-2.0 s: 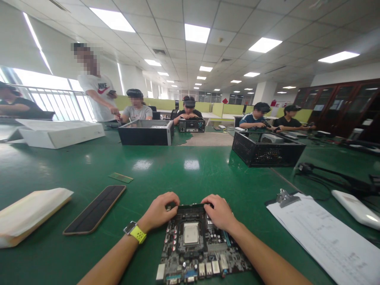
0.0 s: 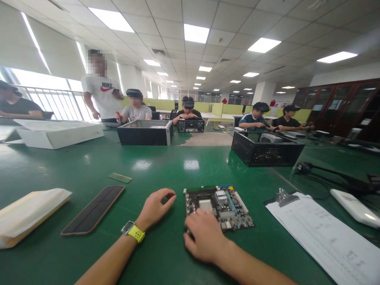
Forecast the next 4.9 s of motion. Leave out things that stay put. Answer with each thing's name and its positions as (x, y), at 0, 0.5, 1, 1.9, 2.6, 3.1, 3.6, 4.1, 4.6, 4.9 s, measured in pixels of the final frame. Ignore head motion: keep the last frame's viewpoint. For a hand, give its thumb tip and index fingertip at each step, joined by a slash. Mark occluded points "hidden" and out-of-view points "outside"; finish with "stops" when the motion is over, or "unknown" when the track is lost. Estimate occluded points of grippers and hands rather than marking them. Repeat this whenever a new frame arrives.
black computer motherboard: (216, 207) (237, 178) (199, 222) (197, 234) (197, 234) (197, 234) (197, 234) (197, 234) (199, 233) (200, 230)
left hand: (175, 198)/(176, 198) (176, 199)/(177, 198) (180, 207)/(181, 189) (177, 207)/(179, 202) (172, 205)/(176, 204) (171, 205)/(175, 204) (172, 200)/(175, 202) (170, 198)/(173, 201) (167, 191)/(168, 196) (169, 191)/(169, 196)
right hand: (186, 237)/(189, 230) (222, 192)/(222, 191) (179, 229)/(176, 217) (205, 201)/(204, 202) (205, 200)/(202, 202) (205, 201)/(202, 202) (205, 200)/(202, 201) (206, 200)/(202, 200) (146, 282)/(154, 240) (154, 274)/(157, 267)

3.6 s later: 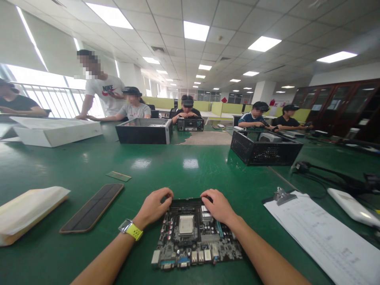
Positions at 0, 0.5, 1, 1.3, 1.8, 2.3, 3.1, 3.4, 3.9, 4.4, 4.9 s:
black computer motherboard: (196, 231) (196, 231) (197, 230) (199, 227) (238, 175) (212, 197) (197, 215) (194, 224) (192, 234) stops
left hand: (171, 198)/(173, 200) (168, 195)/(171, 198) (166, 189)/(167, 194) (168, 189)/(168, 193) (168, 190)/(168, 193) (174, 195)/(172, 194) (174, 207)/(180, 183) (172, 204)/(178, 187) (169, 203)/(176, 195) stops
right hand: (204, 198)/(200, 199) (204, 198)/(201, 198) (145, 277)/(152, 237) (153, 270)/(156, 263) (226, 186)/(225, 182) (185, 223)/(189, 212) (202, 200)/(205, 187) (201, 204)/(203, 194) (201, 202)/(198, 203) stops

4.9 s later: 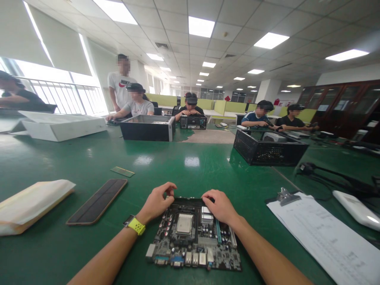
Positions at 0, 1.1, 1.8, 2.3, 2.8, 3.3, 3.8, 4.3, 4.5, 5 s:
black computer motherboard: (195, 231) (195, 231) (210, 211) (239, 178) (206, 210) (197, 221) (199, 237) stops
left hand: (170, 197)/(177, 191) (170, 188)/(174, 188) (170, 185)/(170, 187) (171, 186)/(172, 188) (178, 193)/(179, 183) (174, 199)/(177, 196) (174, 205)/(177, 205) stops
right hand: (204, 199)/(201, 201) (199, 199)/(196, 196) (171, 239)/(178, 226) (223, 186)/(224, 190) (177, 233)/(179, 215) (204, 194)/(202, 190) (207, 203)/(205, 205) stops

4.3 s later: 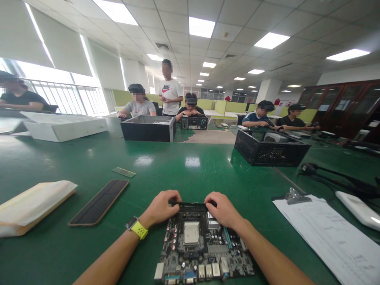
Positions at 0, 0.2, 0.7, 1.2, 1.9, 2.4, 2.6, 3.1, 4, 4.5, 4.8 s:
black computer motherboard: (202, 239) (202, 239) (202, 239) (202, 239) (203, 239) (234, 181) (239, 175) (216, 205) (205, 234) stops
left hand: (176, 206)/(179, 206) (175, 207)/(179, 206) (174, 208)/(178, 207) (174, 207)/(178, 207) (174, 191)/(175, 194) (176, 193)/(176, 196) (178, 194)/(177, 198) (181, 196)/(182, 191) (181, 206)/(184, 202) (177, 203)/(182, 201) (178, 203)/(182, 201)
right hand: (208, 204)/(206, 206) (208, 203)/(205, 205) (208, 203)/(205, 204) (208, 205)/(204, 205) outside/(160, 234) (218, 193)/(219, 186) (229, 184)/(229, 182) (197, 215)/(197, 202) (209, 204)/(204, 203) stops

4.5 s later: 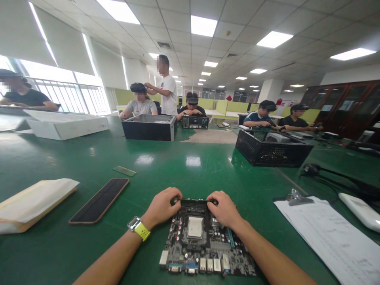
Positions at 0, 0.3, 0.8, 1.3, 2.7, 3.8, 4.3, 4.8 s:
black computer motherboard: (205, 234) (205, 234) (206, 234) (233, 186) (201, 227) (202, 231) (238, 188) (243, 182)
left hand: (177, 203)/(182, 201) (177, 202)/(182, 201) (175, 189)/(174, 193) (174, 189)/(173, 192) (176, 200)/(180, 200) (176, 191)/(177, 191) (175, 190)/(176, 191) (178, 192)/(179, 192)
right hand: (210, 203)/(207, 204) (210, 203)/(207, 202) (148, 272)/(161, 228) (211, 198)/(212, 192) (209, 198)/(207, 199) (147, 277)/(163, 234) (214, 195)/(213, 189) (222, 187)/(222, 185)

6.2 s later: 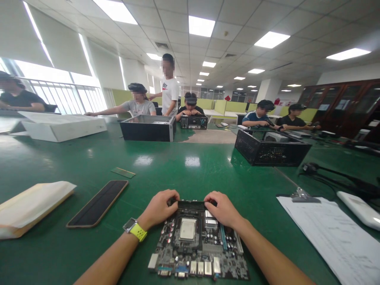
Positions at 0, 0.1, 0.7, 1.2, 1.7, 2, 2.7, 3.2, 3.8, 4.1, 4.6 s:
black computer motherboard: (198, 236) (199, 237) (203, 227) (203, 228) (203, 228) (203, 228) (203, 228) (215, 197) (235, 166) (234, 173) (203, 232)
left hand: (176, 203)/(179, 203) (176, 204)/(179, 203) (180, 201)/(181, 201) (179, 201)/(181, 201) (177, 202)/(180, 201) (176, 202)/(179, 201) (175, 192)/(176, 194) (174, 192)/(174, 196) (175, 194)/(176, 198) (177, 195)/(177, 198) (182, 210)/(186, 191)
right hand: (207, 203)/(205, 205) (207, 203)/(205, 206) (207, 196)/(205, 197) (208, 197)/(205, 198) (208, 197)/(205, 198) (209, 197)/(206, 198) (183, 216)/(188, 199) (196, 228)/(191, 217) (226, 176)/(227, 172) (217, 185)/(221, 181) (191, 211)/(192, 195)

